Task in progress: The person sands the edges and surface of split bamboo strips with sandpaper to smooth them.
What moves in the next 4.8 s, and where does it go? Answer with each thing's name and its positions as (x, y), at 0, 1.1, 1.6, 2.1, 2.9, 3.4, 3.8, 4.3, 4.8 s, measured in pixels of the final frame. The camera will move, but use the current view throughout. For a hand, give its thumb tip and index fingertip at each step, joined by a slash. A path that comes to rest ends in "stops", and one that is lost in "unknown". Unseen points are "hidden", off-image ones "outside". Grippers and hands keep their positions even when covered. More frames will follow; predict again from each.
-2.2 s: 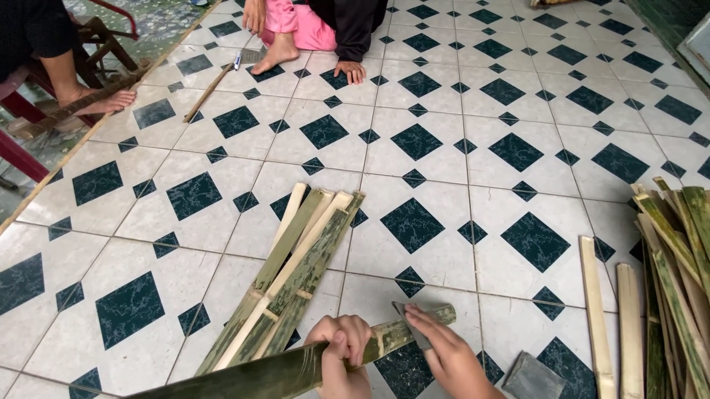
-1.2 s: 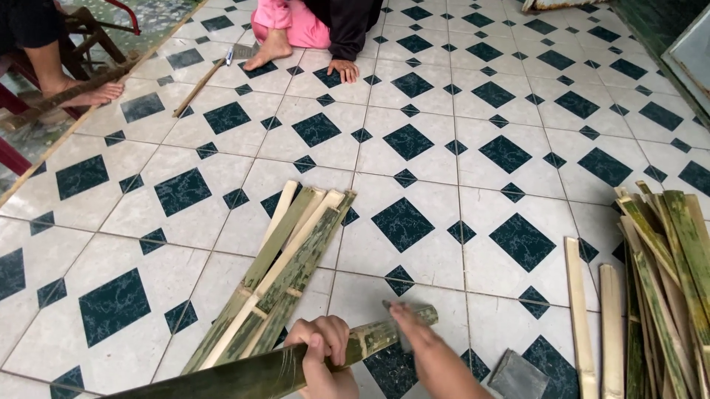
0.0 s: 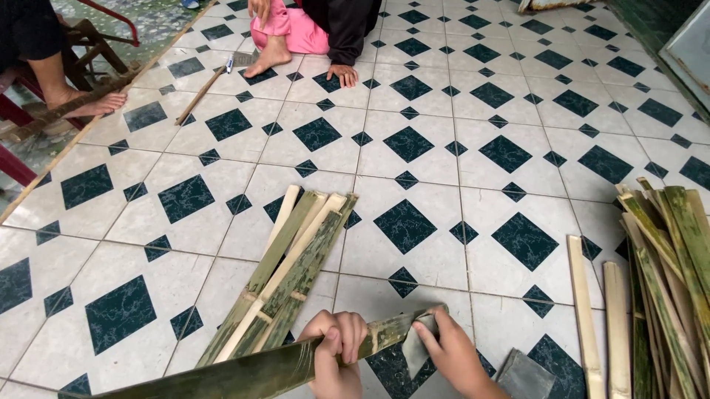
long split bamboo strip: (293, 362) (283, 367) (283, 370) (281, 359) (293, 344) (295, 340) (295, 340) (290, 333) (291, 341)
folded gray sandpaper: (419, 341) (410, 321) hidden hidden hidden (436, 315) hidden hidden hidden
left hand: (338, 330)/(334, 349) (322, 332)/(323, 350) (321, 331)/(324, 347) (307, 326)/(320, 332) (349, 319)/(358, 319) (365, 308)/(334, 321) (360, 307)/(334, 322) (352, 302)/(327, 315) (352, 305)/(329, 318)
right hand: (418, 327)/(424, 321) (408, 333)/(401, 303) (407, 337)/(394, 311) (416, 336)/(407, 310) (418, 350)/(410, 312) (439, 334)/(432, 300) (435, 338)/(429, 302) (431, 336)/(424, 308) (444, 321)/(437, 292)

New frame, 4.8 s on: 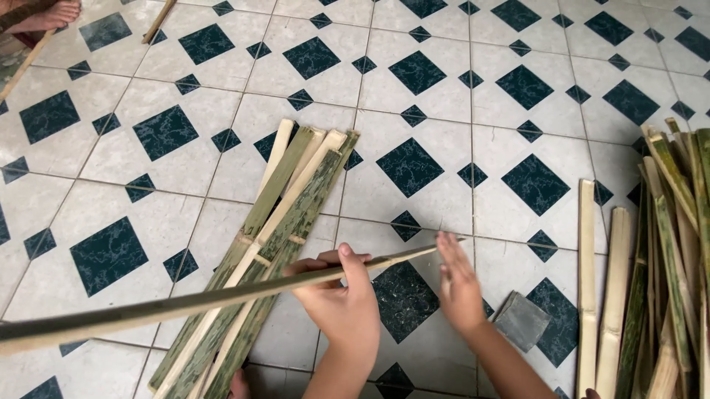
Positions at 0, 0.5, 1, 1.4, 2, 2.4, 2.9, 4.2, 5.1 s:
long split bamboo strip: (282, 286) (300, 310) (322, 322) (332, 324) (341, 344) (340, 347) (305, 340) (259, 280) (241, 286)
folded gray sandpaper: hidden (428, 255) (432, 249) (435, 257) (410, 272) (417, 259) (419, 269) (420, 258) (409, 267)
left hand: (350, 250)/(324, 263) (366, 266)/(342, 280) (379, 277)/(352, 285) (388, 277)/(362, 285) (377, 297)/(366, 305) (378, 299)/(370, 307) (355, 283)/(345, 291) (331, 250)/(307, 253) (338, 245)/(300, 254)
right hand: (442, 265)/(438, 237) (426, 269)/(422, 235) (442, 272)/(425, 235) (441, 269)/(428, 238) (428, 284)/(405, 256) (437, 271)/(413, 250) (421, 282)/(416, 248) (438, 282)/(418, 243) (423, 295)/(405, 253)

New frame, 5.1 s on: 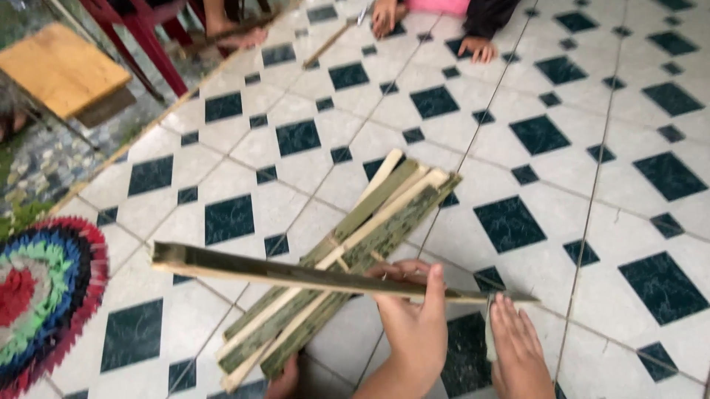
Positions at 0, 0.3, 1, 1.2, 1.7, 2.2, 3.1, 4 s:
long split bamboo strip: (346, 283) (345, 289) (348, 317) (350, 316) (360, 337) (386, 338) (381, 327) (367, 298)
folded gray sandpaper: (491, 324) (497, 324) (480, 328) (476, 335) (489, 356) (500, 360) (480, 337) (493, 333)
left hand: (438, 273)/(402, 271) (440, 277)/(401, 275) (428, 295)/(412, 290) (433, 308)/(416, 306) (448, 345)/(441, 338) (446, 348)/(438, 346) (427, 312)/(422, 311) (377, 322)/(393, 273)
right hand: (501, 359)/(492, 308) (512, 353)/(501, 304) (494, 361)/(480, 302) (485, 379)/(478, 323) outside/(486, 338) outside/(490, 331) (503, 382)/(474, 318) (511, 368)/(482, 313)

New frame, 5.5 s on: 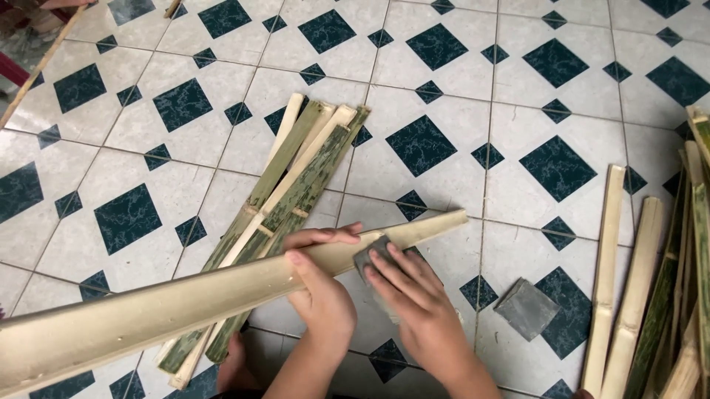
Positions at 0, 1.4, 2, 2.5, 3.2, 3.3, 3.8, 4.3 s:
long split bamboo strip: (257, 282) (282, 287) (282, 287) (281, 284) (282, 286) (286, 290) (292, 302) (289, 299)
folded gray sandpaper: (378, 266) (413, 247) (414, 261) (406, 247) (409, 249) (401, 260) (420, 255) (406, 258)
left hand: (289, 254)/(325, 237) (324, 249)/(357, 243) (324, 250)/(357, 245) (319, 248)/(352, 244) (322, 250)/(355, 245) (322, 252)/(358, 247) (333, 260)/(366, 257) (332, 257)/(362, 249)
right hand: (394, 307)/(366, 269) (422, 297)/(397, 249) (417, 295)/(414, 272) (426, 295)/(402, 242) (422, 283)/(406, 247) (413, 296)/(394, 263) (434, 286)/(420, 243) (404, 288)/(405, 246)

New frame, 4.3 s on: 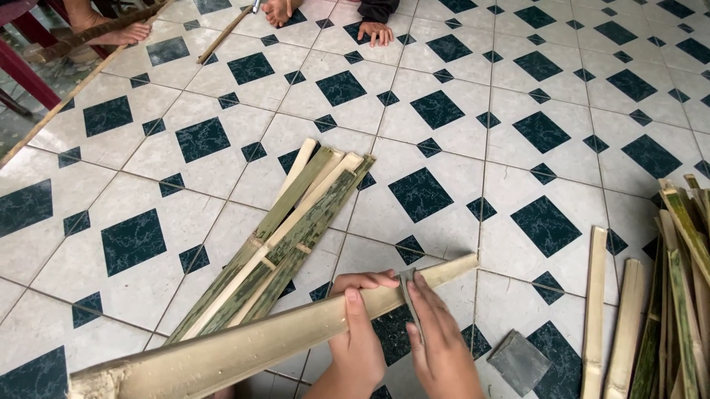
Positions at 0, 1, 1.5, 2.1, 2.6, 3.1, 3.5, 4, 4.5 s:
long split bamboo strip: (306, 326) (300, 313) stops
folded gray sandpaper: (409, 297) (415, 285) (403, 290) (419, 286) (411, 285) (418, 284) (418, 282) (398, 286) (402, 285)
left hand: (348, 289)/(375, 284) (341, 284)/(365, 280) stops
right hand: (406, 327)/(409, 286) (430, 327)/(423, 274) (431, 345)/(402, 288) (445, 333)/(420, 279) (428, 347)/(405, 287) (440, 339)/(413, 277) (440, 334)/(415, 279) (422, 338)/(396, 286) (428, 327)/(405, 278)

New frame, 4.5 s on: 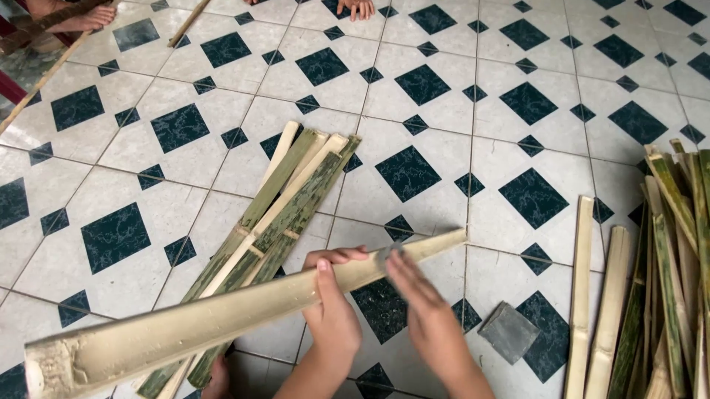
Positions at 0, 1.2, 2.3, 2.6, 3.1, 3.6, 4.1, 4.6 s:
folded gray sandpaper: (386, 264) (391, 262) (385, 263) (400, 264) (390, 269) (396, 267) (384, 271) (391, 273)

